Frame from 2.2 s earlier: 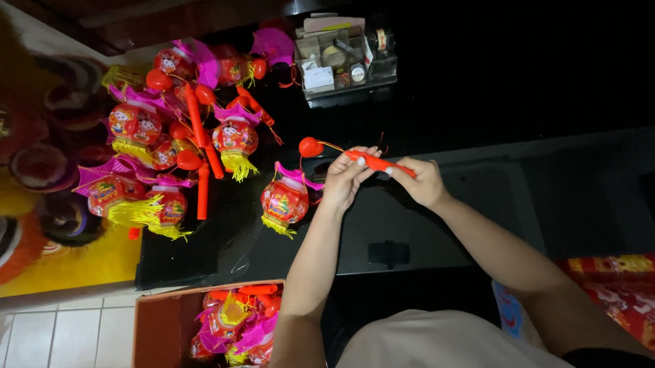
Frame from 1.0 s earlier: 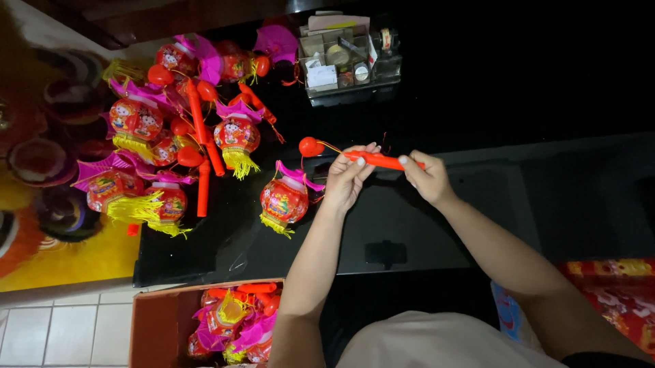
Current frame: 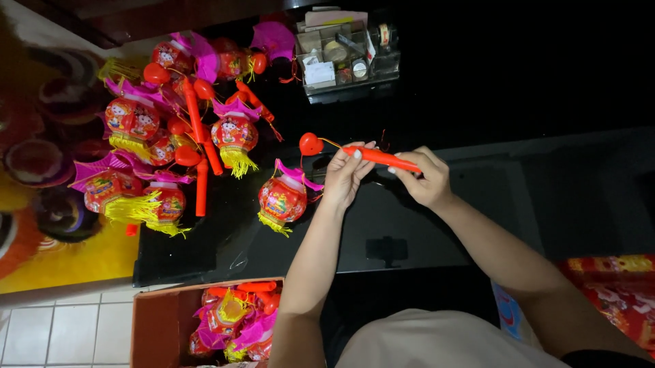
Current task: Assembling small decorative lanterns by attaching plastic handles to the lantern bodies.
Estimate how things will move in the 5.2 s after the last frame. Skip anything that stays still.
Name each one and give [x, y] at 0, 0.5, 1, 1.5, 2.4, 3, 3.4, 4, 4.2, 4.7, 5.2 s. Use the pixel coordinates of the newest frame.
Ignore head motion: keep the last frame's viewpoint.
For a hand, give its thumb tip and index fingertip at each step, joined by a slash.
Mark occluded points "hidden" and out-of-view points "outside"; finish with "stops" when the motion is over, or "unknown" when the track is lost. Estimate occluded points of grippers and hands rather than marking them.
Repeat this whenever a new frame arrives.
red plastic handle tube: [389, 159] [388, 161] [389, 160] [378, 167] [358, 152] [362, 155] [357, 156] [361, 118] [379, 123] [367, 167] [364, 166]
small blue and white batteries: hidden hidden hidden hidden [350, 178] [353, 177] [357, 159] [363, 132] [365, 122] stops
left hand: [360, 152]/[362, 142] [360, 152]/[363, 142] [358, 150]/[362, 141] [347, 143]/[354, 139] [350, 144]/[366, 146] [348, 147]/[359, 148] [340, 142]/[352, 144] [331, 142]/[344, 146] [341, 141]/[352, 141] [342, 145]/[350, 139] [336, 147]/[341, 139]
right hand: [391, 164]/[393, 156] [388, 165]/[391, 158] [395, 162]/[397, 163] [383, 173]/[384, 169] [353, 142]/[356, 139] [347, 164]/[357, 137] [356, 167]/[358, 150] [359, 127]/[362, 107] [373, 123]/[376, 108] [372, 180]/[368, 179] [371, 179]/[368, 181]

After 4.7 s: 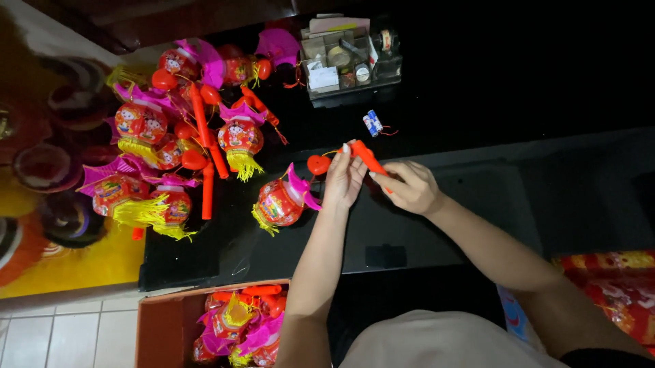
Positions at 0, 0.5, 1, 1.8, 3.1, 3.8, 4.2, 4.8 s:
left hand: [349, 145]/[356, 140] [343, 148]/[348, 141] [350, 149]/[353, 137] [349, 147]/[351, 137] [355, 150]/[354, 140] [361, 153]/[358, 142] [364, 156]/[361, 144] [368, 170]/[370, 150]
right hand: [379, 179]/[376, 178] [379, 177]/[377, 180] [384, 175]/[390, 166] [382, 175]/[393, 165] [388, 170]/[392, 159] [384, 176]/[387, 157] [391, 163]/[385, 163] [388, 172]/[386, 168]

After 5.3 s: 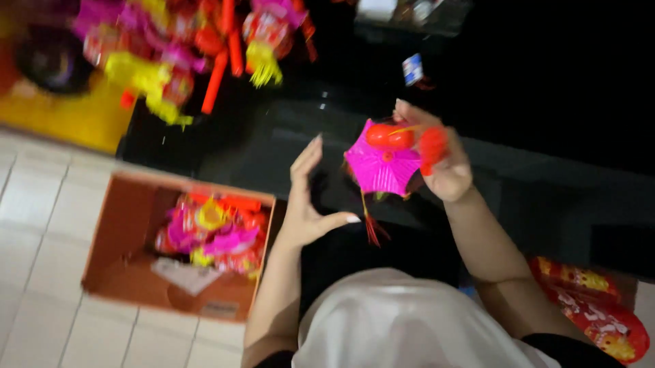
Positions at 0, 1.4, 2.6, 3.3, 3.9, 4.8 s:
red lantern with pink roof and yellow tassel: [384, 162] [233, 224] stops
red lantern with pink roof and yellow tassel: [268, 33] [268, 33] [387, 123] [378, 103] [382, 119] [381, 108]
left hand: [358, 222]/[321, 148] [304, 95]/[256, 51] [375, 170]/[398, 71] [357, 99]/[378, 92] [375, 99]/[396, 95] [368, 94]/[384, 87]
right hand: [431, 167]/[418, 131] [377, 151]/[376, 136] [421, 121]/[489, 54] [434, 97]/[424, 87] [439, 99]/[425, 100] [440, 98]/[426, 98]

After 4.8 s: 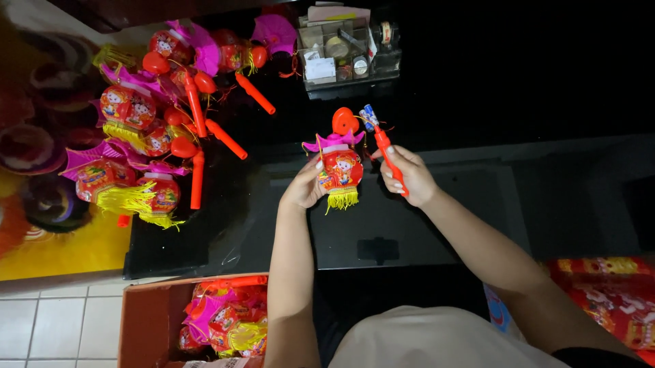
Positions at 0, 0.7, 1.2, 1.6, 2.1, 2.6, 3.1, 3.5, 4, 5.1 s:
red lantern with pink roof and yellow tassel: [340, 170] [345, 168] [347, 168] [353, 166] [343, 186] [363, 211] [386, 195] [368, 194] [356, 198] [291, 193]
red plastic handle tube: [393, 165] [391, 171] [386, 171] [395, 166] [384, 180] [401, 194] [422, 190] [429, 176] [410, 180] [390, 178]
left hand: [323, 162]/[338, 148] [328, 170]/[338, 151] [331, 171]/[340, 154] [327, 152]/[363, 161] [353, 220]/[348, 190] [355, 240]/[360, 193] [361, 209]/[364, 192] [355, 190]/[367, 186] [346, 214]/[348, 177] [298, 188]/[263, 171]
right hand: [387, 149]/[376, 151] [386, 156]/[379, 157] [383, 159]/[375, 160] [399, 148]/[382, 160] [382, 194]/[377, 186] [416, 202]/[395, 203] [415, 177]/[408, 174] [437, 155]/[417, 166] [415, 178]/[401, 169] [377, 165]/[370, 174]

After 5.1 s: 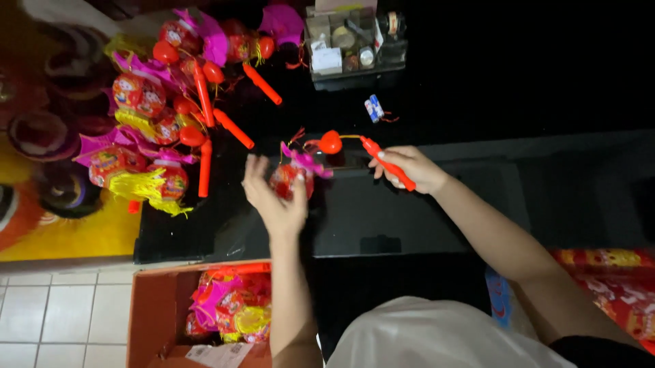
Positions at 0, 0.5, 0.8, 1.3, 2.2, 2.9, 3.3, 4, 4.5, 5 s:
red lantern with pink roof and yellow tassel: [293, 181] [280, 176] stops
red plastic handle tube: [392, 168] [400, 158] [379, 143] [381, 143] [381, 141] [381, 139] [377, 141] [385, 129] [357, 136] [346, 148]
left hand: [300, 176]/[265, 159] [387, 139]/[383, 128] [361, 131]/[366, 122] [353, 130]/[356, 123] [351, 128]/[353, 123] [349, 126]/[351, 123] [347, 126]/[350, 122] [353, 126]/[353, 130] [346, 128]/[340, 129] [348, 132]/[343, 132]
right hand: [379, 155]/[372, 164] [393, 148]/[382, 148] [390, 149]/[378, 147] [389, 148]/[385, 149] [396, 142]/[391, 149] [390, 147]/[391, 135] [392, 147]/[387, 149] [399, 142]/[397, 130] [387, 146]/[387, 126] [361, 111]/[370, 82]

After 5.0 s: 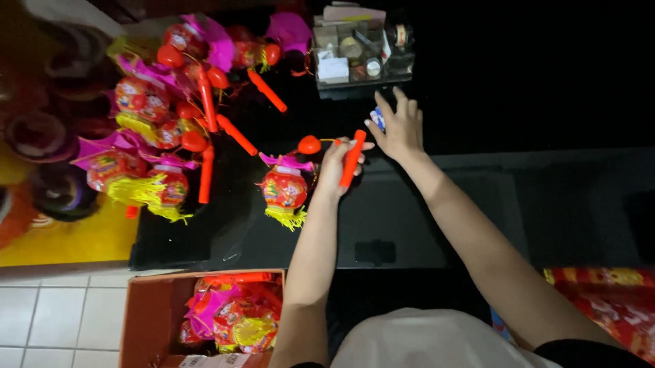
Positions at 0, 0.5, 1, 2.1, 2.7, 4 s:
small blue and white batteries: [378, 119] [378, 128] [385, 123] [388, 136] [382, 147] [383, 125]
left hand: [355, 143]/[349, 142] [363, 140]/[356, 141] [366, 140]/[358, 141] [373, 149]/[364, 148] stops
right hand: [368, 123]/[378, 94] [377, 137]/[380, 124] [379, 124]/[381, 111] [378, 116]/[377, 112] [367, 133]/[367, 116] [374, 120]/[372, 109]

